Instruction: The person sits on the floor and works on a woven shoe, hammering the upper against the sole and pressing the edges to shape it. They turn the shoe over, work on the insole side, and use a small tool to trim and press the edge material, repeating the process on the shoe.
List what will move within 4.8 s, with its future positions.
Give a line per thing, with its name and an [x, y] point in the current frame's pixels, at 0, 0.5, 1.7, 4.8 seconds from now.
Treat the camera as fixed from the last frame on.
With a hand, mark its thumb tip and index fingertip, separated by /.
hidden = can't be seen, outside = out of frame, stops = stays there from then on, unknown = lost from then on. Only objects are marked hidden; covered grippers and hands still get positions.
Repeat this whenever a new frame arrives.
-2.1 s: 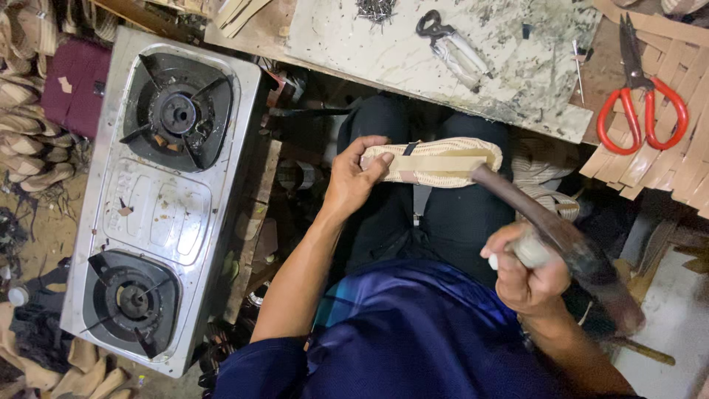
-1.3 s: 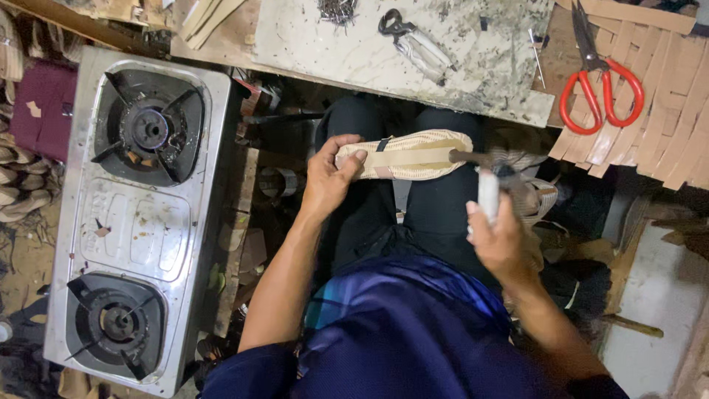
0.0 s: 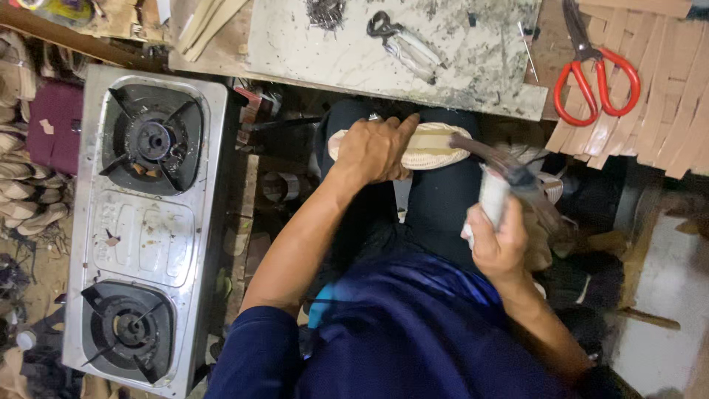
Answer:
hammer with white wrapped handle: [495, 191] [617, 255] [486, 79] [494, 93]
woven shoe on a last: [415, 146] [415, 152] [397, 174] outside
left hand: [405, 175]/[414, 114] [400, 157]/[411, 119] [391, 169]/[399, 134] [386, 163]/[388, 153]
right hand: [476, 211]/[481, 197] [552, 254]/[570, 208] [493, 119]/[500, 85] unknown

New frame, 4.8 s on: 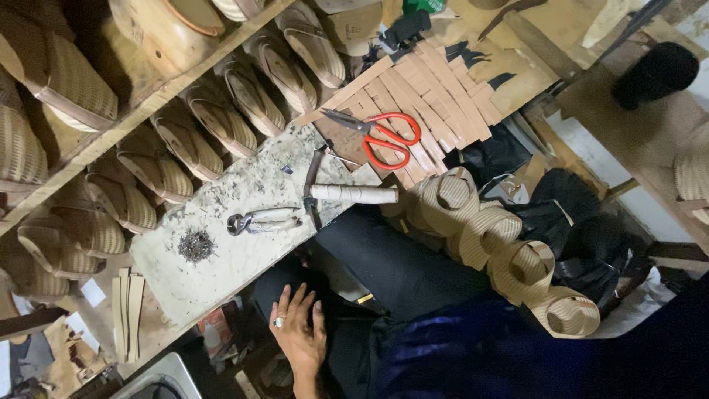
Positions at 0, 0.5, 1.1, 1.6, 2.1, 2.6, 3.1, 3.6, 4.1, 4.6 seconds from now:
left hand: [316, 302]/[313, 293] [316, 305]/[312, 296] [307, 314]/[303, 306] [305, 321]/[301, 314] [300, 332]/[297, 325] [297, 336]/[295, 328] [302, 330]/[299, 323] [310, 316]/[307, 307] [304, 332]/[298, 325] [317, 364]/[309, 359]

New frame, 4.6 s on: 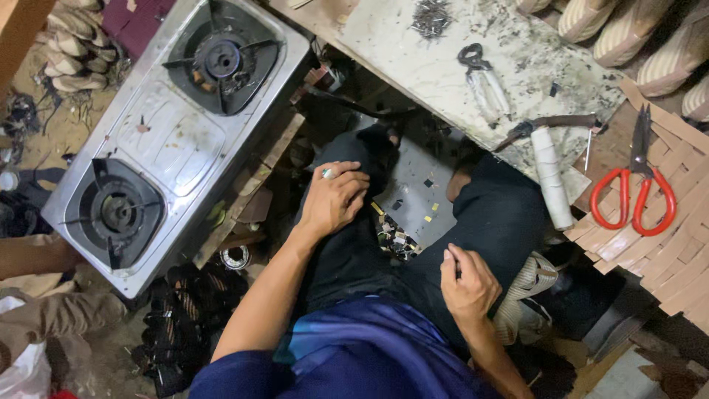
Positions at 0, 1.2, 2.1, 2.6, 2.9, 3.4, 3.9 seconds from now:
wooden shoe last: hidden hidden outside outside [559, 101] [360, 121] outside
left hand: [364, 196]/[367, 187] [365, 194]/[370, 185] [371, 186]/[378, 179] [374, 186]/[380, 179] [392, 207]/[401, 182] [320, 160]/[316, 146] [196, 11]/[181, 6]
right hand: [449, 251]/[452, 246] [412, 245]/[416, 239] outside outside [488, 202]/[529, 179] [404, 237]/[419, 209] [414, 229]/[420, 214]

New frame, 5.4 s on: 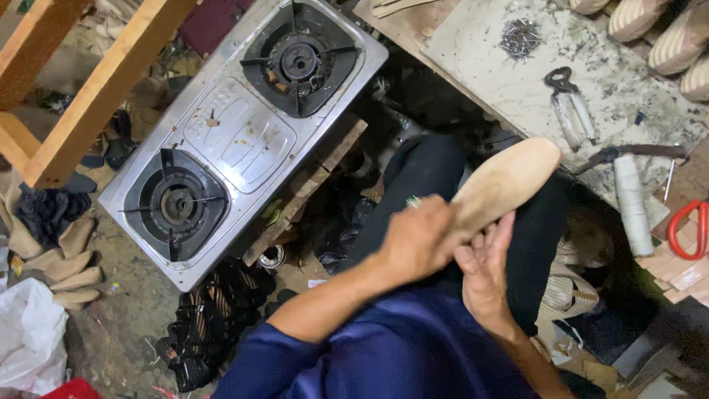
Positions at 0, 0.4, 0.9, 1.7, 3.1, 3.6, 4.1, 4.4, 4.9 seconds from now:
wooden shoe last: [498, 188] [470, 206] [491, 208] [468, 200] [507, 210] stops
beige woven shoe upper: hidden hidden hidden hidden [456, 211] [656, 123] outside stops
beige woven shoe upper: hidden hidden hidden hidden [417, 174] [395, 175] [397, 182] [443, 179] [471, 124]
left hand: [458, 238]/[454, 212] [441, 188]/[435, 160] [433, 173]/[423, 163] [425, 174]/[419, 165] [430, 221]/[435, 224] [376, 184]/[388, 176] [397, 204]/[402, 176] [420, 203]/[425, 190] [441, 223]/[440, 197]
right hand: [463, 248]/[505, 201] [492, 257]/[507, 201] [541, 248]/[570, 224] outside [562, 211]/[584, 176] [651, 175]/[651, 174] [563, 146]/[592, 109] [479, 235]/[486, 218] [470, 250]/[477, 223]

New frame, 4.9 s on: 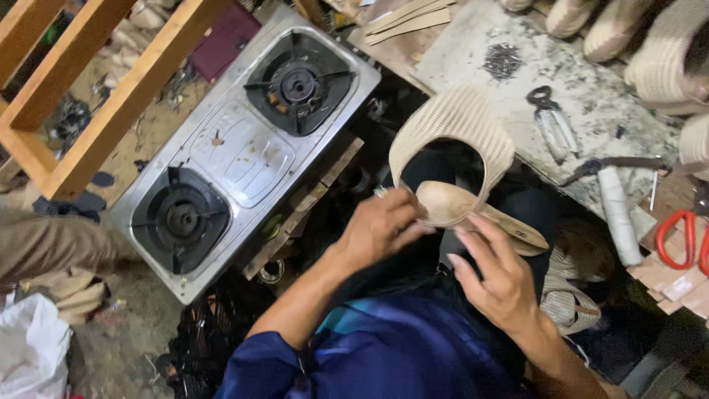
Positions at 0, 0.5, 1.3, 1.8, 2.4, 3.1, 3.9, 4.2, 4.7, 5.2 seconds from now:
wooden shoe last: [476, 216] [476, 216] [476, 216] [476, 216] [503, 228] [497, 222] [500, 233] [479, 236] [478, 264] [496, 291]
beige woven shoe upper: [452, 139] [301, 46] [443, 190] [471, 220] [478, 217] [471, 216] [472, 228] [457, 231] [492, 300] [500, 264]
left hand: [428, 232]/[426, 207] [317, 120]/[310, 114] [422, 244]/[420, 227] [411, 204]/[416, 201] [428, 191]/[423, 194] [425, 185]/[416, 190] [425, 206]/[413, 209] [403, 199]/[392, 202] [417, 225]/[413, 223] [447, 250]/[454, 216]
right hand: [456, 258]/[461, 230] [459, 291]/[465, 268] [451, 289]/[459, 267] [535, 300]/[545, 284] [539, 262]/[559, 241] [539, 254]/[555, 239] [547, 259]/[560, 240] [568, 281]/[578, 254] [530, 361]/[563, 277] [476, 290]/[516, 223]

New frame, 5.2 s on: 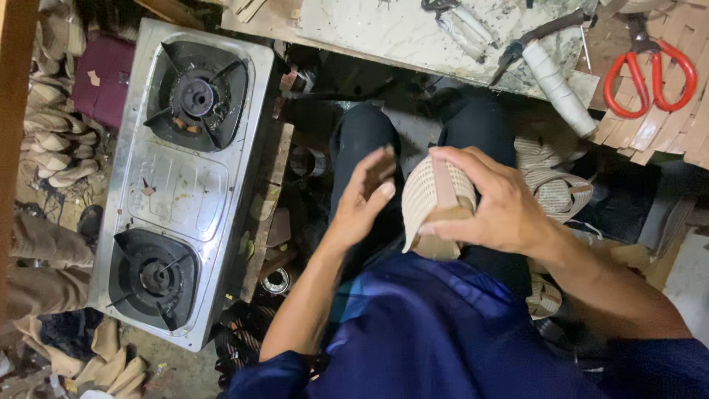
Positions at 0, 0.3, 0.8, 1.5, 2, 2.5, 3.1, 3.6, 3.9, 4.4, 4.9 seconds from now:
wooden shoe last: [441, 227] [432, 225] [437, 227] [437, 241] [437, 241] [435, 242] [435, 245] [438, 248] [438, 251] [453, 219] [488, 224]
beige woven shoe upper: [438, 197] [432, 189] [441, 195] [442, 203] [442, 204] [438, 203] [440, 206] [445, 210] [450, 210] [458, 245] [451, 187]
left hand: [399, 200]/[394, 163] [437, 204]/[445, 158] [439, 206]/[452, 168] [446, 216]/[460, 179] [447, 217]/[459, 180] [442, 217]/[460, 181] [444, 217]/[460, 184] [454, 219]/[471, 186] [465, 224]/[478, 182] [454, 240]/[472, 211] [469, 248]/[469, 216]
right hand: [427, 233]/[436, 150] [429, 216]/[444, 143] [446, 214]/[446, 161] [463, 205]/[461, 195] [463, 207]/[458, 197] [462, 211]/[457, 202] [473, 215]/[463, 203] [471, 213]/[478, 203] [470, 209]/[477, 199] [493, 273]/[499, 258] [513, 252]/[522, 223]

